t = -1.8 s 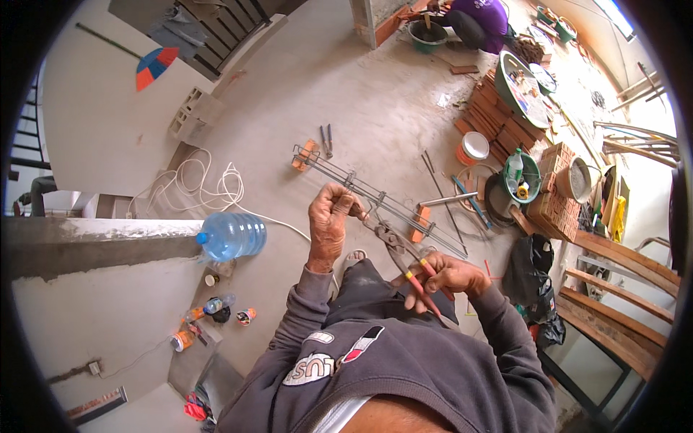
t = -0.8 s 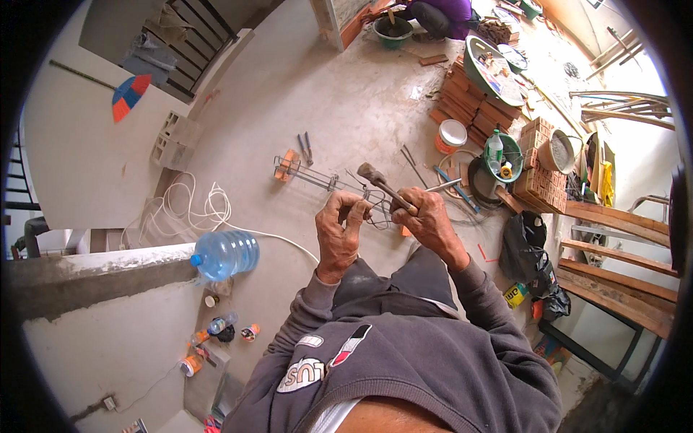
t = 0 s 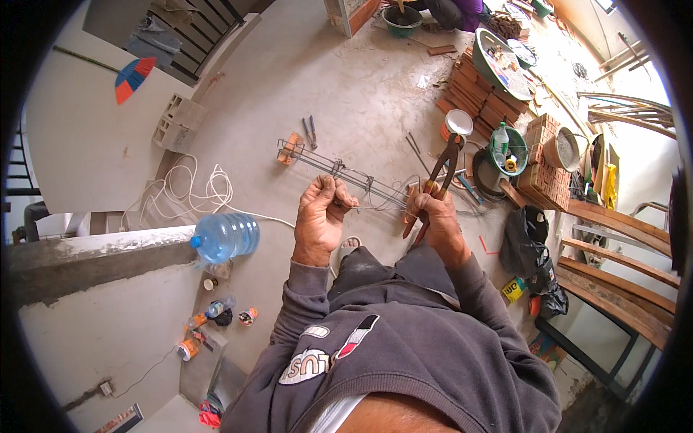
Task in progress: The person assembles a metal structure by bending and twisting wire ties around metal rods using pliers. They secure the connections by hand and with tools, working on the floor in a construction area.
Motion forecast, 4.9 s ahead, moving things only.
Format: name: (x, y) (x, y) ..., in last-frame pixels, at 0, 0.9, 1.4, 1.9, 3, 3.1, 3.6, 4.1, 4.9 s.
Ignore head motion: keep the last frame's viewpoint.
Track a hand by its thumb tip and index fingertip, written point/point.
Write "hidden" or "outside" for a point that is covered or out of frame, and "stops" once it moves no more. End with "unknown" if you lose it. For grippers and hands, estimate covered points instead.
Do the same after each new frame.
red-handled pliers: (435, 182) (366, 255) (366, 234) (378, 194) (385, 215) (388, 229) (354, 252) (319, 230) (336, 227)
piece of thin tie wire: (388, 199) (325, 228) (332, 233) (354, 225) (372, 231) (373, 240) (342, 241) (304, 221) (330, 216)
left hand: (326, 178)/(335, 189) (301, 185)/(310, 190) (272, 185)/(285, 192) (312, 172)/(327, 191) (252, 195)/(254, 193) (244, 188)/(246, 187) (227, 147)/(230, 148) (220, 123)/(223, 125) (274, 146)/(276, 145)
right hand: (415, 200)/(420, 202) (361, 256)/(360, 249) (367, 248)/(358, 239) (381, 227)/(368, 215) (382, 233)/(382, 237) (383, 245)/(382, 249) (344, 263)/(342, 265) (312, 237)/(308, 237) (332, 226)/(330, 226)

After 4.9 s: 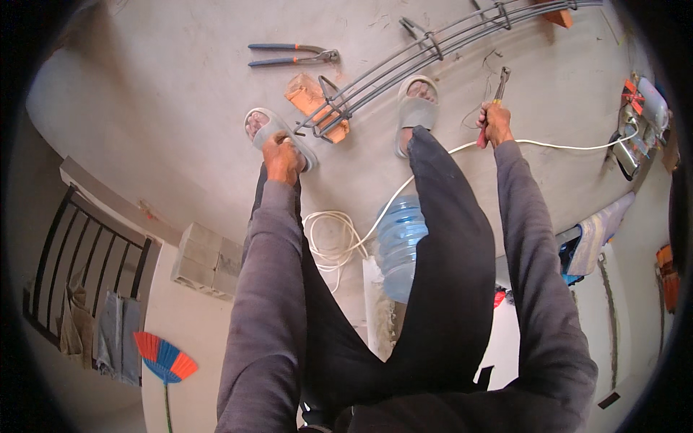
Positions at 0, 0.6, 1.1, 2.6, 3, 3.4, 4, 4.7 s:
red-handled pliers: (496, 100) (469, 86) (467, 93) stops
piece of thin tie wire: (480, 100) (453, 94) (456, 84) stops
rebar frame with stirrups: (431, 49) (420, 52) (426, 54) (445, 42) (439, 38) (446, 32) (445, 36) (431, 25)
left hand: (286, 142)/(283, 135) (295, 142)/(296, 142) (301, 156)/(302, 163) (286, 136)/(292, 153) (284, 143)/(298, 150) (282, 145)/(296, 157) (271, 151)/(285, 170) (261, 134)/(273, 152)
right hand: (480, 98)/(479, 102) (457, 94)/(459, 93) (412, 106)/(406, 97) (342, 121)/(343, 119) (339, 125)/(336, 118) (376, 106)/(370, 95) (462, 67)/(450, 62) (435, 54)/(434, 56)

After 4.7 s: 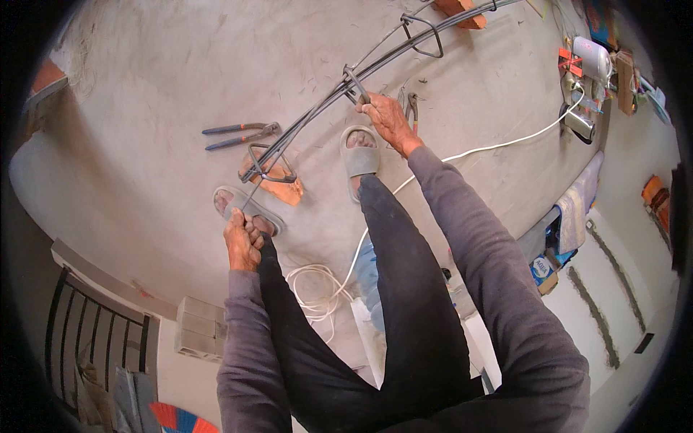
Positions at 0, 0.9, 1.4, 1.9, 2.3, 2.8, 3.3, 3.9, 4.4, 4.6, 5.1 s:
rebar frame with stirrups: (357, 78) (359, 84) (358, 77) (345, 82) (353, 87) (357, 83) (360, 82) (386, 58) stops
left hand: (231, 206)/(244, 220) (220, 187)/(232, 199) (219, 186)/(230, 200) (225, 191)/(238, 204) (230, 194)/(243, 205) (240, 185)/(252, 192) (259, 187)/(261, 180) (181, 228)/(180, 215) (256, 359)/(254, 334) (201, 367)/(201, 343) (190, 394)/(192, 370)
right hand: (364, 105)/(364, 106) (362, 91)/(364, 95) (366, 90)/(366, 88) (324, 169)/(319, 149) (292, 185)/(293, 174) (293, 179)/(293, 171) (325, 281)/(313, 262) (297, 277)/(294, 270) (260, 265)/(258, 260) (225, 292)/(221, 281) (201, 290)/(198, 279)

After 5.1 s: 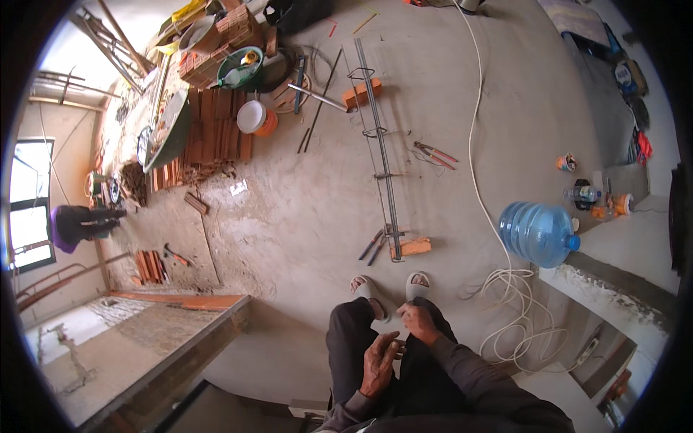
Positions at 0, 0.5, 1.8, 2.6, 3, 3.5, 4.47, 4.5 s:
rebar frame with stirrups: (381, 152) (381, 152) (381, 152) (381, 152) (381, 152) (385, 146) (392, 170) (391, 170)
left hand: (397, 343)/(399, 334) (350, 306)/(356, 302) (274, 236)/(281, 238) (333, 125)/(333, 113) (349, 102)/(344, 91) (354, 99)/(348, 89) (357, 91)/(370, 90) (357, 89)/(369, 90)
right hand: (405, 318)/(401, 315) (371, 311)/(368, 308) (326, 318)/(326, 317) (336, 217)/(340, 207) (380, 223)/(390, 211) (395, 219)/(407, 200) (400, 212)/(403, 209) (400, 212)/(403, 211)

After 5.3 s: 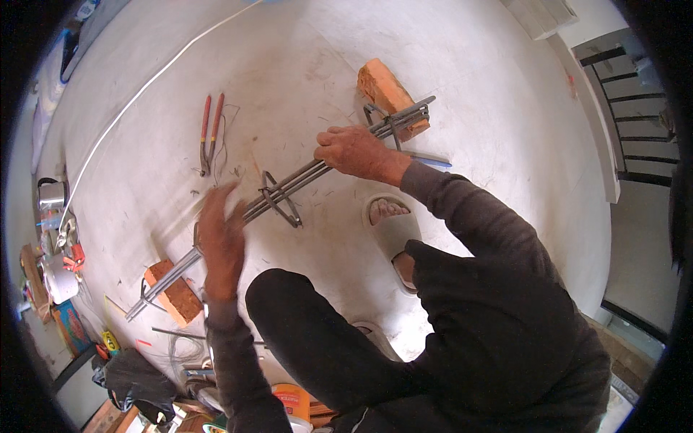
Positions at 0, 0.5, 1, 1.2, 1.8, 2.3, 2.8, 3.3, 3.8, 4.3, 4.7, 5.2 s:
rebar frame with stirrups: (276, 194) (288, 183) (287, 179) (288, 178) (282, 188) (286, 187) (288, 186) stops
left hand: (235, 211)/(232, 190) (308, 156)/(300, 156) (313, 153)/(306, 156) (315, 152)/(308, 156) (366, 136)/(339, 95) (399, 144)/(374, 94) (389, 138)/(374, 102) (390, 141)/(375, 100) (385, 138)/(371, 111) (385, 142)/(377, 137) (398, 152)/(381, 141) (406, 150)/(381, 146)
right hand: (326, 157)/(326, 155) (344, 153)/(339, 147) (402, 129)/(398, 129) (398, 129)/(391, 132) (400, 138)/(392, 138) (407, 144)/(397, 147) (401, 150)/(396, 146) (403, 149)/(396, 149) (392, 153)/(391, 150) stops

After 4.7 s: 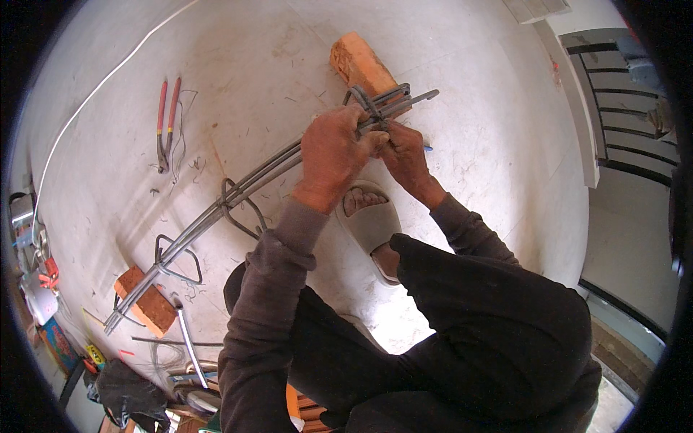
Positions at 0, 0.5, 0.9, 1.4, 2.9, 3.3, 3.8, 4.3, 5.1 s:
rebar frame with stirrups: (258, 178) (258, 178) (262, 175) (212, 216) (201, 217) (260, 170) (269, 170) (271, 161) (271, 163)
left hand: (380, 138)/(361, 125) (390, 136)/(361, 132) (388, 135)/(368, 131) (382, 132)/(382, 119) (298, 119)/(287, 115) (285, 127)/(270, 134) (298, 149)/(277, 158) (299, 137)/(286, 146) (302, 136)/(287, 148)
right hand: (370, 137)/(373, 136) (372, 139)/(370, 139) (374, 140)/(375, 137) (440, 133)/(431, 126) (385, 66)/(385, 61) (398, 51)/(385, 49) (388, 124)/(379, 119) (367, 121)/(364, 117) (376, 115)/(375, 111)

